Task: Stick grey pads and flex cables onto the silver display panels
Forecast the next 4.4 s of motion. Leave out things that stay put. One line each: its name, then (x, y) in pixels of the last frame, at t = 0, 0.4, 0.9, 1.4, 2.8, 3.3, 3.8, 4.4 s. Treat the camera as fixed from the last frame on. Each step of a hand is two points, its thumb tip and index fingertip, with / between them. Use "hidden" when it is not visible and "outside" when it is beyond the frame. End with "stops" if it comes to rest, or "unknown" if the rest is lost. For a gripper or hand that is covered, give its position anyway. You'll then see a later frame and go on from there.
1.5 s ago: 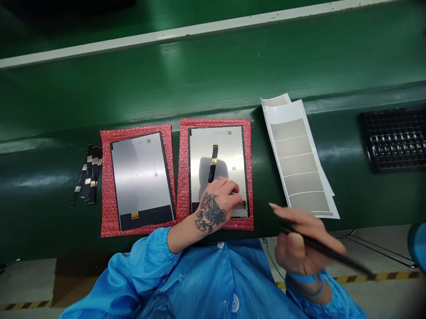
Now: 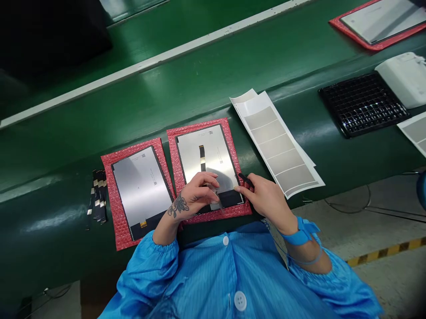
black tweezers: (246, 181) (245, 181) (245, 181) (282, 210) hidden (289, 214) (273, 194) (271, 194)
grey adhesive pad: (215, 203) (211, 203) (199, 210) (211, 222) (212, 228) (221, 211) (221, 200) (226, 198)
left hand: (217, 200)/(218, 204) (210, 200)/(209, 202) (205, 199)/(205, 198) (211, 214)/(214, 208) (213, 215)/(217, 165) (209, 211)/(202, 211) (210, 204)/(201, 212) (211, 203)/(208, 210)
right hand: (237, 185)/(248, 191) (236, 186)/(248, 191) (236, 186)/(249, 191) (284, 202)/(268, 202) unknown

